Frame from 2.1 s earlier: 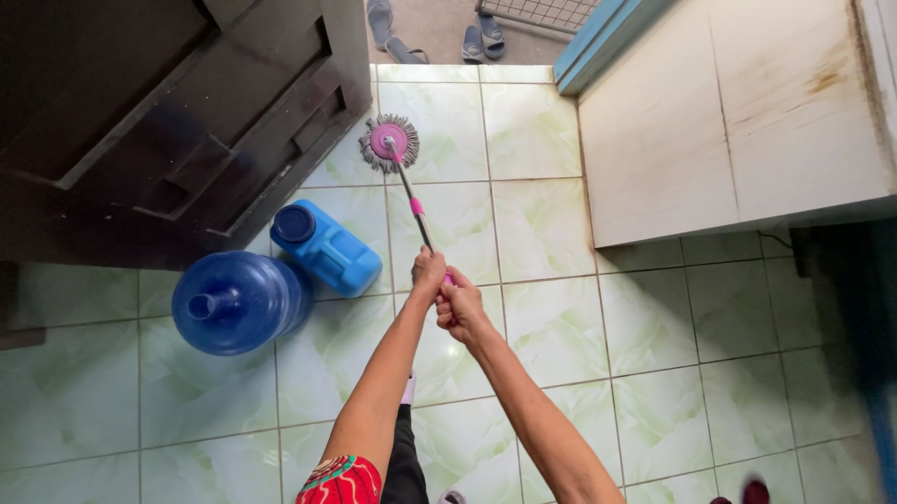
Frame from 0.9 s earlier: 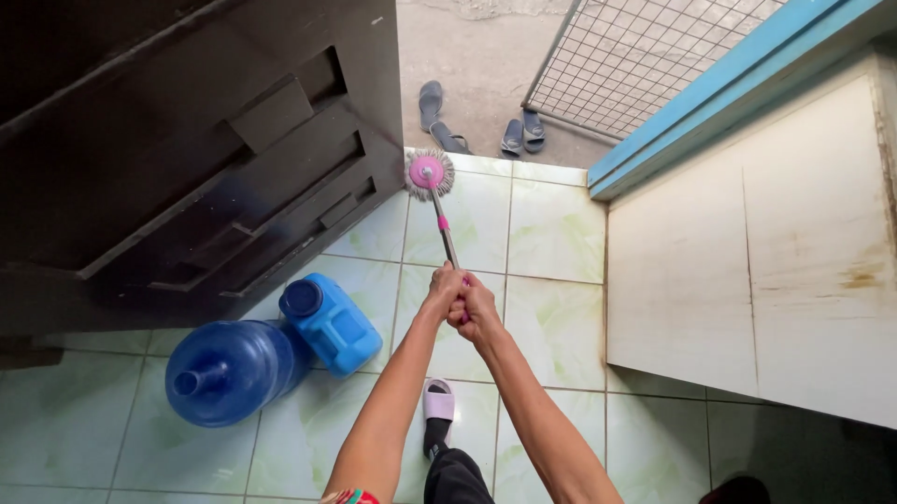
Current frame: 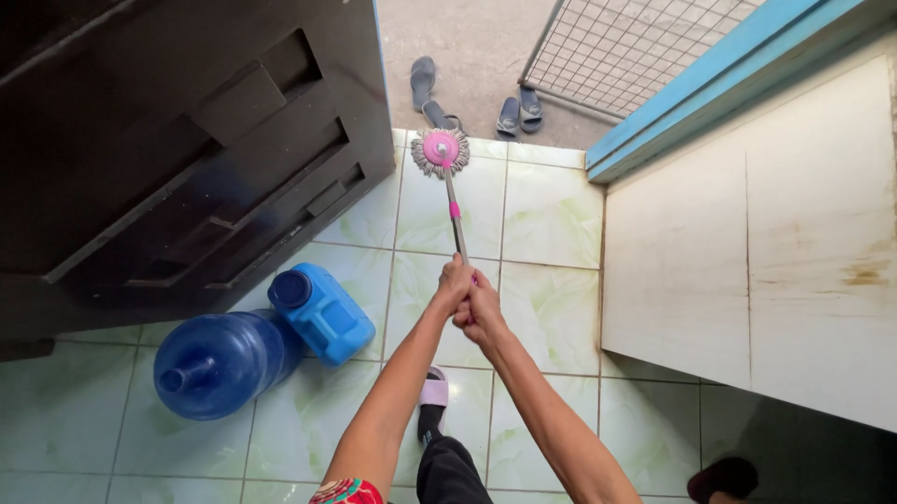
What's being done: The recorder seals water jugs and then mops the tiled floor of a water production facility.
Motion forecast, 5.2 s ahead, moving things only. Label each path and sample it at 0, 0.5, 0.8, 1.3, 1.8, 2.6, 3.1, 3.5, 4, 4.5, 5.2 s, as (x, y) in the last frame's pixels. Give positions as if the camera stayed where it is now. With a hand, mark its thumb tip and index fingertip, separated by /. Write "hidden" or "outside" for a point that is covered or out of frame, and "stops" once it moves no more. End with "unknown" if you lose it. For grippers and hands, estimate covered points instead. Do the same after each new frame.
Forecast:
pink spin mop: (454, 210) (452, 246) (457, 226) (464, 265) (484, 226) (583, 231) (607, 290) (624, 274) (586, 351) (593, 387) (533, 398)
left hand: (469, 271)/(464, 264) (464, 320)/(455, 303) (468, 294)/(458, 275) (470, 335)/(465, 327) (502, 292)/(489, 281) (602, 305)/(582, 286) (605, 370)/(587, 346) (619, 338)/(609, 324) (573, 431)/(577, 438) (588, 472)/(596, 486) outside
right hand: (464, 286)/(462, 272) (457, 338)/(463, 318) (457, 309)/(462, 290) (462, 348)/(467, 334) (507, 303)/(507, 287) (612, 319)/(606, 302) (614, 381)/(613, 371) (626, 348)/(621, 339) (569, 383)/(566, 386) (581, 418)/(577, 419) (527, 437)/(532, 425)

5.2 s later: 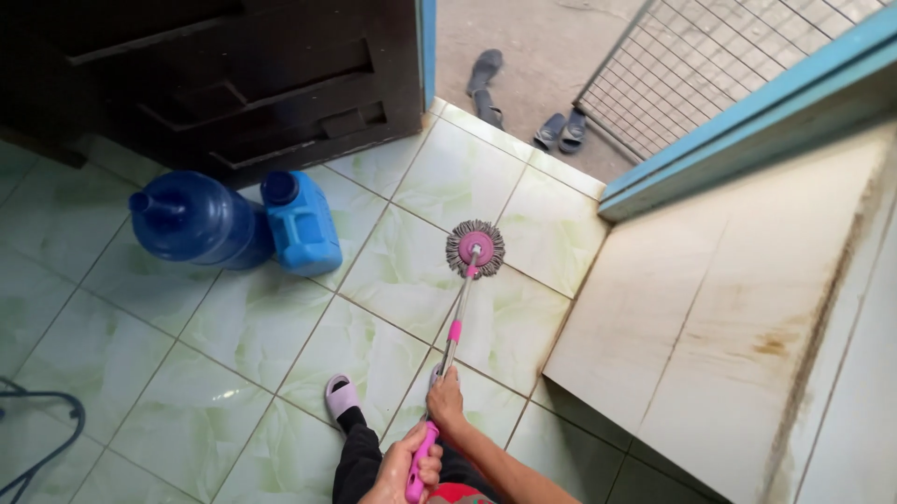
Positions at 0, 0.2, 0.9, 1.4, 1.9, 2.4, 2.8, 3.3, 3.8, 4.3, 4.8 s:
pink spin mop: (455, 330) (453, 286) (382, 307) (324, 471) (314, 351) (314, 324) (332, 453) outside outside outside outside
left hand: (424, 421)/(430, 422) (430, 365)/(434, 377) (369, 399)/(373, 404) outside (337, 432)/(348, 437) (340, 396)/(355, 402) outside outside outside outside outside/(195, 503)
right hand: (439, 374)/(449, 367) (448, 325)/(453, 324) (382, 357)/(388, 352) outside/(349, 499) (345, 385)/(348, 381) (346, 355)/(352, 352) (368, 500)/(373, 475) outside outside outside outside

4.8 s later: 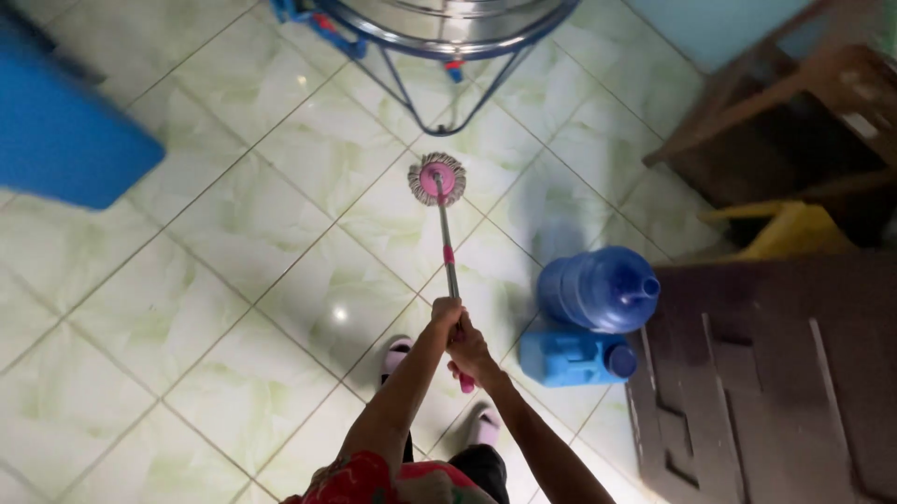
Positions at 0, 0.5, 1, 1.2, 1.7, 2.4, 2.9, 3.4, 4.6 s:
pink spin mop: (448, 255) (402, 369) (488, 469) (488, 473) (549, 477) outside (499, 503) outside (508, 481)
left hand: (462, 300)/(465, 308) (458, 372)/(467, 370) (536, 432)/(538, 430) (532, 426)/(536, 423) (578, 423)/(590, 415) outside (519, 403)/(514, 428) (452, 427)/(454, 437) (484, 412)/(491, 418)
right hand: (444, 343)/(456, 307) (511, 421)/(481, 389) (610, 479)/(596, 475) (618, 462)/(597, 455) (692, 462)/(657, 440) outside (578, 452)/(555, 444) (507, 471)/(492, 475) (506, 396)/(488, 401)

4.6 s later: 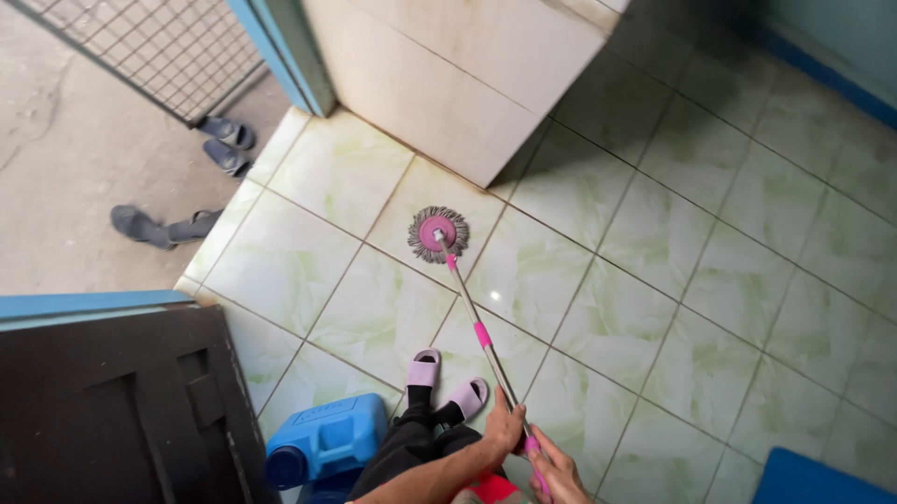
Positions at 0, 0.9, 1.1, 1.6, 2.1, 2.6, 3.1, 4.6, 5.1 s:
pink spin mop: (482, 335) (399, 220) (463, 273) (575, 374) (588, 278) (599, 206) (611, 135) (648, 207) (690, 73)
left hand: (519, 401)/(496, 382) (449, 281)/(429, 270) (511, 342)/(489, 326) (606, 454)/(582, 427) (607, 351)/(590, 331) (599, 292)/(593, 290) (642, 212)/(626, 203) (655, 292)/(661, 290) (712, 147)/(713, 138)
right hand: (531, 446)/(531, 424) (451, 290)/(447, 278) (518, 355)/(509, 341) (616, 472)/(608, 451) (616, 361)/(606, 347) (619, 245)/(610, 243) (606, 194)/(605, 181) (639, 267)/(639, 248) (689, 127)/(681, 115)

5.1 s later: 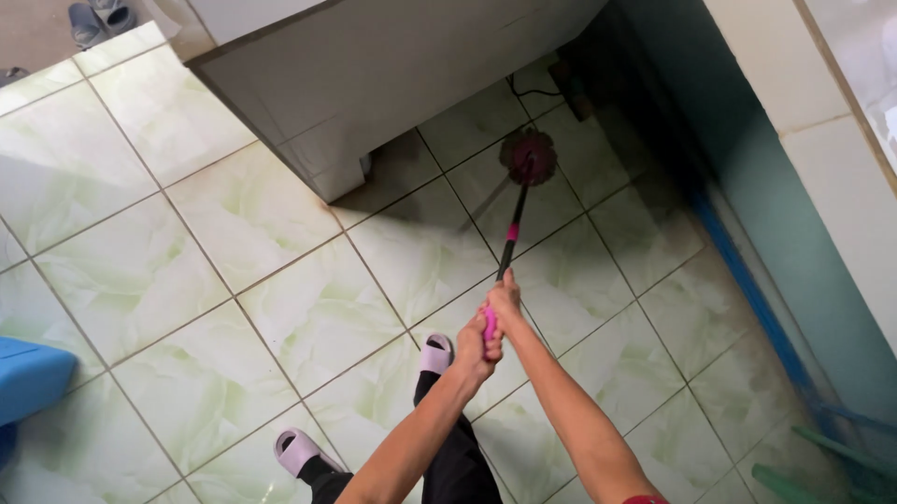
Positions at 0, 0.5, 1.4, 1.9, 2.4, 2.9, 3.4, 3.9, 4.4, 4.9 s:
pink spin mop: (513, 232) (503, 202) (493, 170) (441, 244) (423, 268) (493, 347) (583, 253) (595, 292) (518, 432) (606, 398)
left hand: (481, 318)/(490, 309) (482, 298)/(490, 294) (485, 252)/(497, 249) (439, 360)/(449, 353) (414, 374)/(427, 369) (449, 453)/(463, 449) (559, 333)/(565, 322) (554, 371)/(566, 375) outside (554, 480)/(568, 486)
right hand: (496, 285)/(502, 269) (493, 261)/(500, 242) (491, 221)/(495, 202) (442, 312)/(452, 285) (420, 331)/(429, 306) (465, 402)/(479, 380) (561, 294)/(561, 288) (568, 335)/(578, 322) (473, 473)/(486, 459) (571, 436)/(578, 423)

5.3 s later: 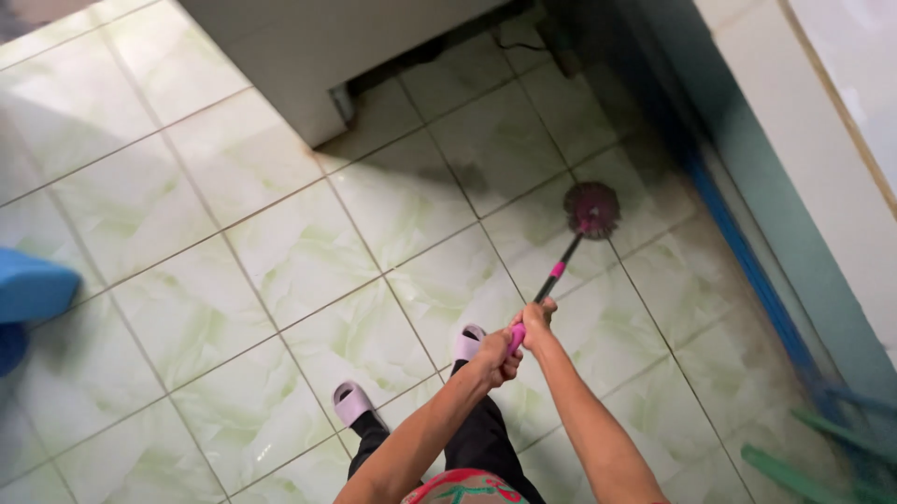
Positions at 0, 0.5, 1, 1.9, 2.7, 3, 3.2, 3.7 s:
pink spin mop: (558, 269) (351, 336) (165, 343) outside outside outside outside outside
left hand: (503, 330)/(515, 329) (288, 439)/(300, 441) (161, 457)/(172, 450) outside/(10, 275) outside outside outside outside
right hand: (527, 308)/(536, 300) (323, 390)/(345, 369) (180, 399)/(187, 376) (27, 246)/(47, 226) outside outside outside outside

